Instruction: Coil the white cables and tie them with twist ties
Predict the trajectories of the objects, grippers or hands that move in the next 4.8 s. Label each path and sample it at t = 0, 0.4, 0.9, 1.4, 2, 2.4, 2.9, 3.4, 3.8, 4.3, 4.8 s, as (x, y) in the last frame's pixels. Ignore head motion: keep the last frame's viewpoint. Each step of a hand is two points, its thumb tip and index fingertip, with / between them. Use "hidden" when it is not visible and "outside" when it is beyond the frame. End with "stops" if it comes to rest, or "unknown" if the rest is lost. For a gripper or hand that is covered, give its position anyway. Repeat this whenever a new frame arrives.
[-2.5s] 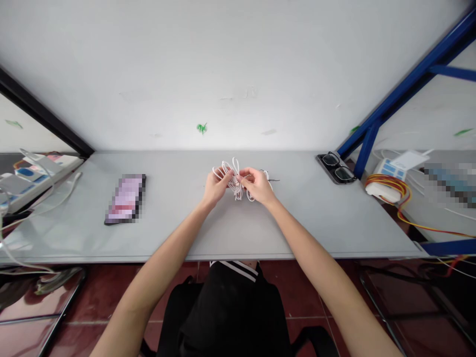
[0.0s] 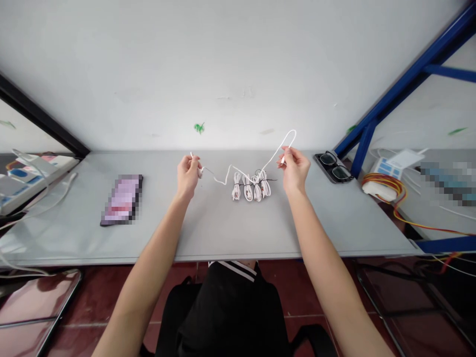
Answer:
white cable: (237, 171) (235, 169) (239, 159) (236, 163) (236, 158) (235, 162) (230, 173) (230, 180) (234, 181) stops
left hand: (199, 153)/(200, 162) (209, 159)/(202, 158) (185, 150)/(186, 152) (187, 152)/(191, 156) (178, 149)/(183, 151) (182, 150)/(186, 153) (197, 156)/(202, 154) (210, 165)/(211, 160) (219, 166)/(219, 169) (222, 165)/(214, 171) (220, 163)/(212, 171)
right hand: (286, 146)/(282, 149) (275, 149)/(273, 152) (296, 143)/(291, 147) (286, 147)/(285, 152) (294, 144)/(292, 149) (287, 147)/(286, 152) (280, 151)/(279, 149) (261, 160)/(261, 157) (263, 158)/(260, 158) (259, 160)/(255, 162) (260, 157)/(256, 162)

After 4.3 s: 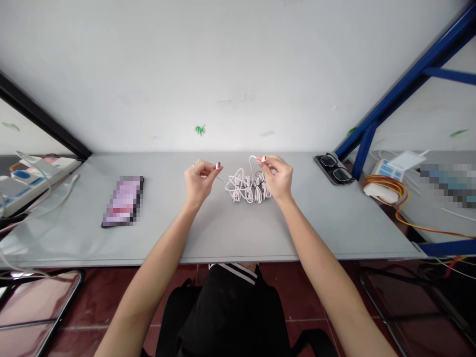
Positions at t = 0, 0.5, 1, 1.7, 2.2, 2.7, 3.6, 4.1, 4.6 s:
white cable: (236, 182) (237, 183) (237, 183) (237, 184) (237, 183) (227, 181) (234, 154) (228, 169) (223, 195)
left hand: (222, 167)/(215, 173) (221, 164)/(213, 173) (219, 163)/(211, 172) (220, 163)/(210, 172) (220, 163)/(211, 172) (199, 155)/(198, 156) (184, 154)/(172, 148) (192, 161)/(185, 166) (215, 164)/(209, 178)
right hand: (260, 161)/(255, 164) (261, 159)/(257, 163) (259, 160)/(255, 166) (259, 160)/(257, 165) (260, 159)/(258, 164) (298, 147)/(284, 145) (301, 148)/(302, 144) (276, 160)/(272, 156) (284, 152)/(272, 166)

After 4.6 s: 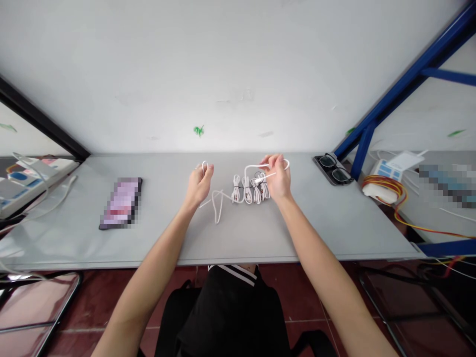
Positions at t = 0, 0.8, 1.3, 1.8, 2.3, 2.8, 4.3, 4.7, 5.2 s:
white cable: (222, 196) (221, 190) (211, 178) (211, 178) (221, 169) (241, 178) (240, 181) (239, 183) (237, 188)
left hand: (214, 165)/(208, 179) (217, 167)/(209, 183) (195, 153)/(196, 174) (203, 156)/(203, 176) (213, 161)/(218, 174) (234, 176)/(224, 188) (235, 179)/(237, 166) (245, 196)/(246, 177) (246, 198)/(245, 193)
right hand: (283, 153)/(272, 167) (268, 156)/(260, 167) (276, 153)/(261, 160) (235, 185)/(237, 175) (241, 175)/(253, 178) (252, 162)/(255, 165) (233, 173)/(235, 176) (236, 169)/(237, 174) (228, 180)/(228, 179)

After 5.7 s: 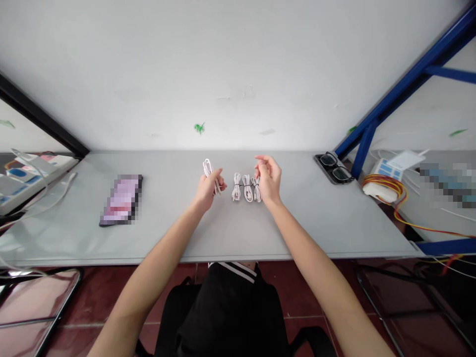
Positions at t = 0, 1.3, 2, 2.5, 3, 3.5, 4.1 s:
white cable: (212, 177) (217, 178) (226, 176) (214, 172) (227, 179) (222, 178) (228, 179)
black twist tie: hidden (262, 162) (238, 160) (232, 173) (227, 167) (224, 177) (227, 184)
left hand: (223, 169)/(219, 180) (227, 173)/(231, 178) (238, 176)/(238, 187) (224, 174)/(223, 181) (235, 187)/(223, 192) (226, 167)/(223, 186) (226, 169)/(224, 188)
right hand: (260, 158)/(255, 159) (267, 165)/(266, 167) (246, 165)/(247, 174) (241, 180)/(243, 183) (238, 175)/(237, 183) (234, 183)/(235, 193) (227, 189)/(230, 177)

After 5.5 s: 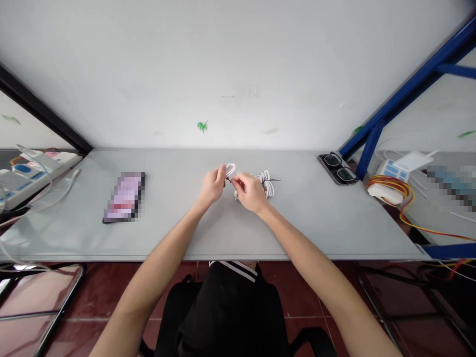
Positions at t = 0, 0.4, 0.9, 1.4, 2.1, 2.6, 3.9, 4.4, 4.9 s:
white cable: (228, 174) (230, 174) (231, 173) (235, 172) (231, 172) (233, 173) (233, 175) (233, 176) (238, 175)
left hand: (225, 163)/(226, 181) (227, 164)/(226, 181) (228, 163)/(227, 181) (239, 172)/(235, 182) (235, 169)/(233, 180) (236, 171)/(235, 182) (234, 170)/(233, 183) (232, 172)/(232, 185) (236, 174)/(233, 181)
right hand: (233, 181)/(233, 187) (228, 187)/(231, 186) (232, 180)/(235, 191) (237, 174)/(241, 185) (234, 179)/(235, 179) (237, 175)/(238, 186) (242, 176)/(240, 182) (241, 181)/(241, 187) (236, 176)/(241, 185)

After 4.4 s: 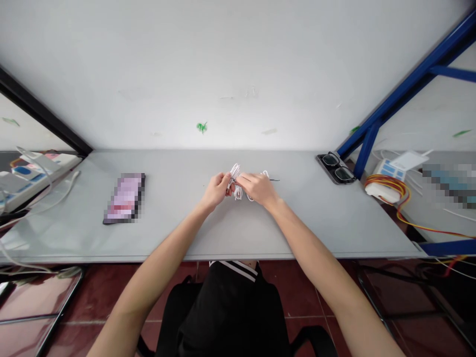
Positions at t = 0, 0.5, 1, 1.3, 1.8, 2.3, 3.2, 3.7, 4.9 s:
white cable: (233, 177) (238, 175) (234, 176) (238, 176) (228, 176) (229, 184) stops
tied white cable bundle: hidden hidden hidden hidden (260, 190) (260, 190) (251, 185) stops
left hand: (232, 172)/(231, 185) (235, 174)/(232, 181) (233, 172)/(231, 182) (237, 178)/(234, 180) (232, 173)/(229, 181) (231, 181)/(229, 186) (228, 180)/(226, 186) (214, 185)/(214, 176) (215, 189)/(210, 176)
right hand: (241, 181)/(240, 187) (236, 177)/(240, 185) (238, 182)/(239, 190) (237, 175)/(241, 186) (256, 166)/(254, 172) (275, 168)/(275, 172) (258, 177)/(257, 181) (270, 180)/(266, 174) (267, 188)/(270, 175)

